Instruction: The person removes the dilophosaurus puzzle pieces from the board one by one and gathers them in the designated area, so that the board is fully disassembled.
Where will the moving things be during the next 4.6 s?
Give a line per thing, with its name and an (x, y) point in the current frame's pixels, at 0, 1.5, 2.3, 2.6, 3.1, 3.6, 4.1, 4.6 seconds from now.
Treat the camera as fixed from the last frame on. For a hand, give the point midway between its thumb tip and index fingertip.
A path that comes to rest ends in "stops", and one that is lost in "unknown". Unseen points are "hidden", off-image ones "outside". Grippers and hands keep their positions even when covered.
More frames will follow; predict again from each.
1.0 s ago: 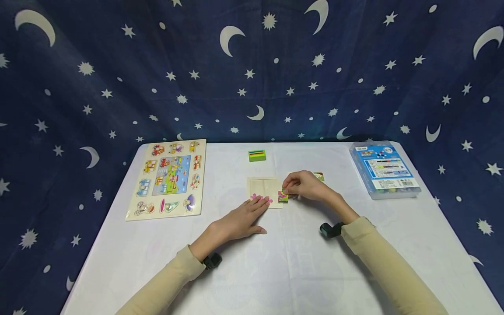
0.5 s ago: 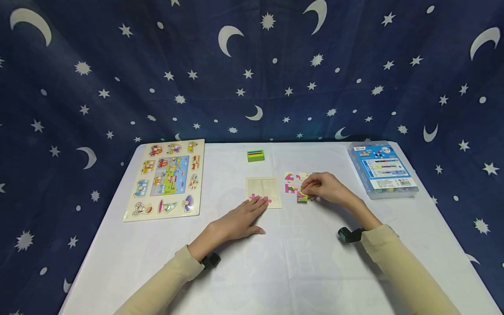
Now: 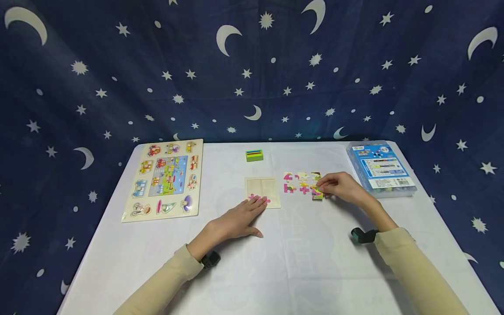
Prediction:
mostly pink jigsaw piece: (265, 200) (265, 200) (265, 200) (265, 200) (262, 201) (262, 202) (283, 198) (302, 199)
right hand: (321, 189) (303, 192) (271, 197) (268, 198) (266, 200) (269, 198) (289, 196) (309, 197)

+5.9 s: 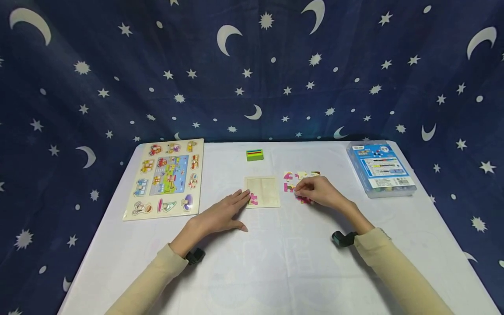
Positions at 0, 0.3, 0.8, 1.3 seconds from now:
right hand: (298, 194) (286, 194) (266, 196) (256, 196)

